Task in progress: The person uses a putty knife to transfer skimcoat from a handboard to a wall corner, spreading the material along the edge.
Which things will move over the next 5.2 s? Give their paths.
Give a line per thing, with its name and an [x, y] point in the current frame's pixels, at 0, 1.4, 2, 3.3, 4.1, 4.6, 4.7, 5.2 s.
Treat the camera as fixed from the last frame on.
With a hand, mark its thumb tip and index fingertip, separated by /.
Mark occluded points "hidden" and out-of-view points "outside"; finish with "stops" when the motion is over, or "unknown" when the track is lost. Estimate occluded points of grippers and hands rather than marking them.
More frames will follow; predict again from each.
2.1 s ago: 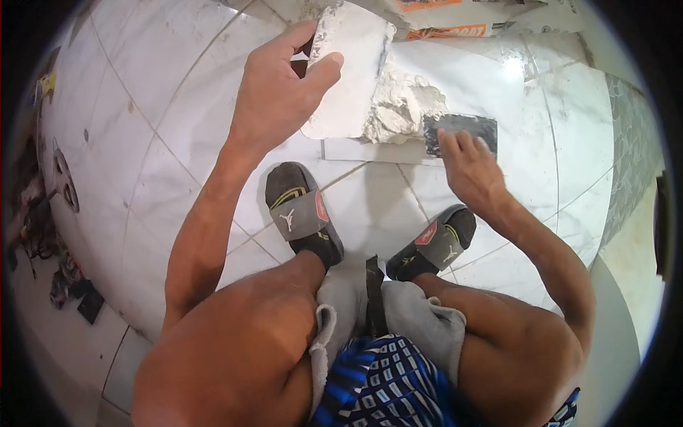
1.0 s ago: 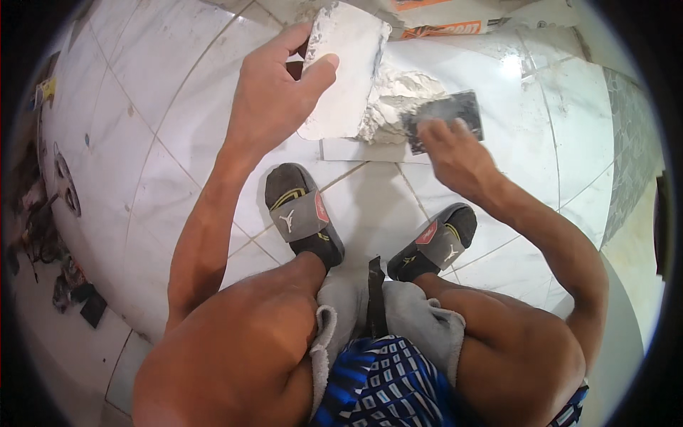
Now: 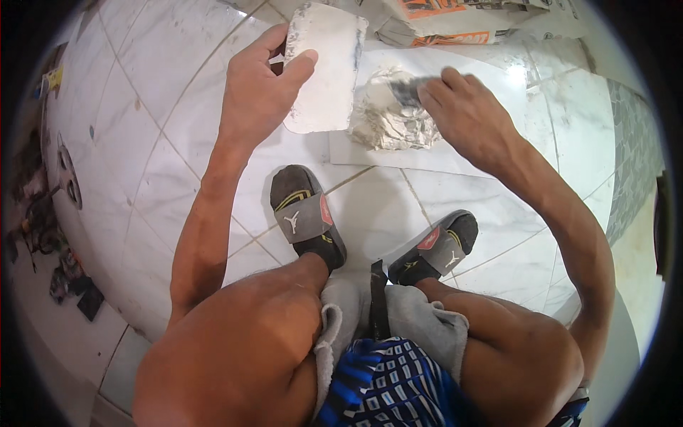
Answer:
white plaster-coated scraper: [323, 67] [343, 71] [378, 89] [419, 93] [443, 105] [405, 90] [401, 85] [439, 122]
dark metal putty knife: [414, 92] [478, 126] [504, 151] [511, 140] [449, 137] [469, 160] [459, 172] [428, 152]
left hand: [313, 54]/[309, 35] [335, 54]/[327, 30] [371, 81]/[369, 59] [413, 100]/[411, 79] [435, 126]/[436, 99] [399, 91]/[397, 62] [391, 83]/[392, 56] [426, 133]/[441, 109]
right hand: [443, 111]/[433, 97] [479, 154]/[474, 129] [521, 159]/[517, 157] [526, 142]/[520, 142] [461, 135]/[459, 134] [487, 170]/[480, 163] [473, 183]/[468, 175] [433, 155]/[428, 150]

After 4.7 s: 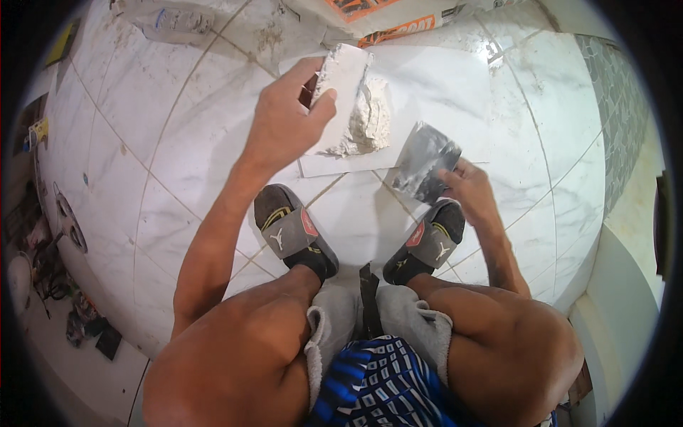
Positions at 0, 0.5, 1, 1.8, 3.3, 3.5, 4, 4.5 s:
white plaster-coated scraper: [340, 94] [382, 121] [364, 93] [355, 95] [387, 113] [375, 90] [406, 71] [385, 92]
dark metal putty knife: [427, 162] [389, 150] [406, 138] [471, 143] [395, 138] [390, 153] [314, 176] [336, 138]
left hand: [330, 95]/[327, 68] [370, 136]/[383, 107] [356, 109]/[359, 81] [285, 97]/[326, 99] [368, 95]/[375, 96] [358, 74]/[369, 74] [389, 52]/[409, 52] [368, 74]/[387, 76]
right hand: [442, 171]/[437, 163] [393, 153]/[389, 148] [428, 149]/[422, 140] [502, 174]/[502, 168] [415, 174]/[414, 164] [407, 188]/[409, 180] [313, 195]/[319, 191] [333, 152]/[340, 145]

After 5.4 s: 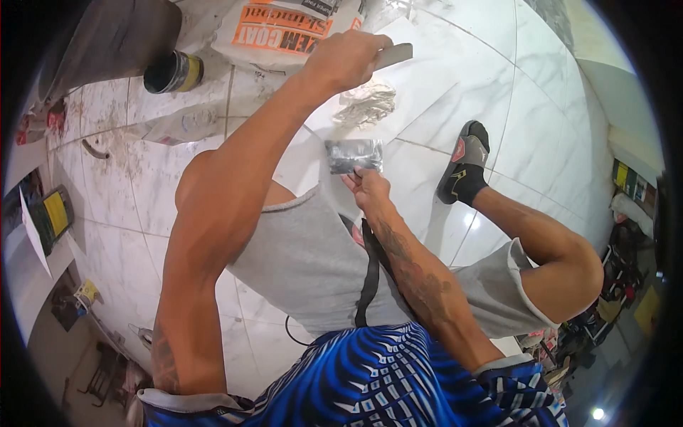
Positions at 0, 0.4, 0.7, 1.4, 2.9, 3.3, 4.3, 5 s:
white plaster-coated scraper: [393, 56] [381, 66] [392, 80] [386, 44] [346, 36] [348, 27] [359, 21] [340, 37]
dark metal putty knife: [353, 156] [353, 119] [373, 109] [412, 123] [387, 88] [389, 104] [375, 92] [385, 77]
left hand: [367, 58]/[376, 54] [363, 64]/[374, 58] [376, 80]/[384, 74] [371, 49]/[375, 39] [336, 11]/[331, 2] [332, 8]/outside outside [328, 1]/outside
right hand: [355, 167]/[357, 162] [353, 128]/[359, 123] [376, 111]/[378, 106] [423, 127]/[421, 123] [397, 107]/[393, 88] [385, 122]/[381, 108] [366, 111]/[364, 105] [396, 94]/[394, 89]

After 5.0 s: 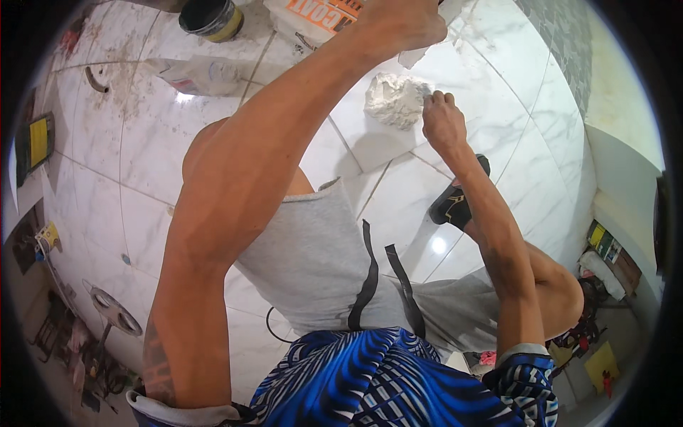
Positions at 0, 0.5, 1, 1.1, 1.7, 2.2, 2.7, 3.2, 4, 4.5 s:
white plaster-coated scraper: [422, 45] [443, 54] [448, 45] [434, 44] [452, 51] [445, 46] [451, 43] [430, 45] [440, 52] [438, 50]
dark metal putty knife: [426, 94] [429, 98] [415, 106] [412, 109] [412, 93] [412, 101] [403, 103] [413, 107] [440, 84] [433, 98]
left hand: [429, 10]/[429, 1] [448, 17]/[449, 8] [449, 20]/[452, 6] [427, 14]/[432, 2] [457, 18]/[456, 9] [438, 12]/[438, 3] [448, 15]/[451, 7] [430, 12]/[432, 4] [448, 22]/[447, 15] [437, 31]/[439, 24]
right hand: [431, 113]/[429, 108] [427, 117]/[426, 111] [417, 127]/[416, 121] [418, 121]/[418, 115] [414, 112]/[413, 107] [418, 119]/[417, 116] [399, 121]/[395, 117] [425, 121]/[418, 114] [452, 97]/[451, 86] [441, 104]/[438, 98]

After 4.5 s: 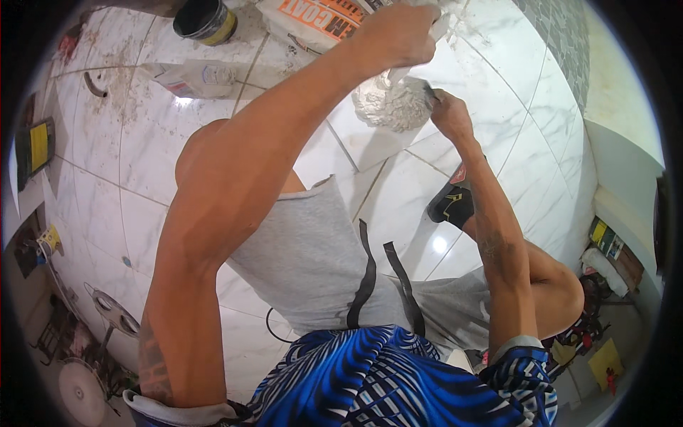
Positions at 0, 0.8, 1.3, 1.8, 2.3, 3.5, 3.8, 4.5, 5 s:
white plaster-coated scraper: [425, 45] [440, 94] [427, 91] [420, 104] [424, 118] [448, 96] [447, 94] [430, 74] [446, 91]
dark metal putty knife: [425, 95] [425, 126] [459, 118] [461, 123] [433, 104] [438, 105] [442, 104] [443, 117] [397, 140]
left hand: [423, 26]/[425, 19] [429, 113]/[432, 90] [404, 92]/[415, 81] [396, 89]/[400, 91] [396, 98]/[401, 98] [443, 105]/[441, 87] [443, 111]/[440, 95] [424, 83]/[423, 66] [436, 105]/[438, 88]
right hand: [433, 101]/[429, 95] [430, 112]/[422, 114] [476, 123]/[470, 122] [487, 136]/[476, 124] [459, 116]/[449, 106] [432, 105]/[427, 110] [434, 110]/[430, 116] [460, 124]/[453, 119] [417, 123]/[411, 121]

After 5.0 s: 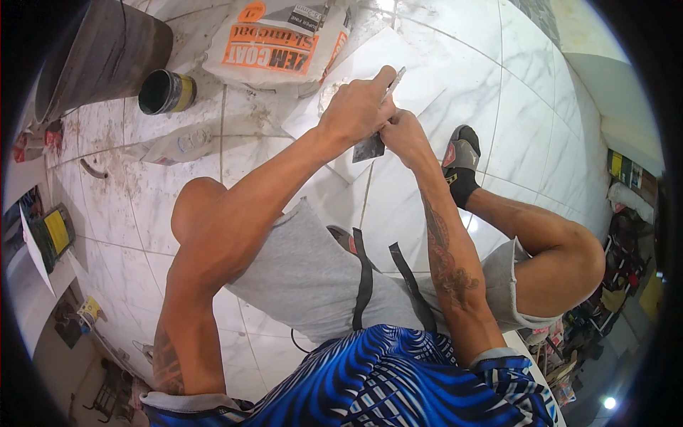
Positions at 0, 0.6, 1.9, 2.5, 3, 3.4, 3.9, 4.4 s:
white plaster-coated scraper: [394, 83] [380, 77] [385, 99] [383, 100] [393, 122] [374, 71] [350, 102] [348, 93]
dark metal putty knife: [369, 145] [393, 124] [437, 107] [428, 114] [400, 103] [399, 102] [409, 104] [404, 124]
left hand: [389, 101]/[385, 83] [378, 90]/[369, 75] [358, 95]/[360, 95] [355, 94]/[355, 92] [360, 111]/[367, 110] [356, 82]/[351, 76] [336, 81]/[336, 86] [335, 76]/[338, 80]
right hand: [382, 123]/[378, 122] [407, 121]/[403, 124] [467, 125]/[456, 109] [463, 128]/[451, 116] [438, 115]/[425, 103] [418, 110]/[416, 104] [418, 100]/[410, 104] [409, 114]/[404, 123]

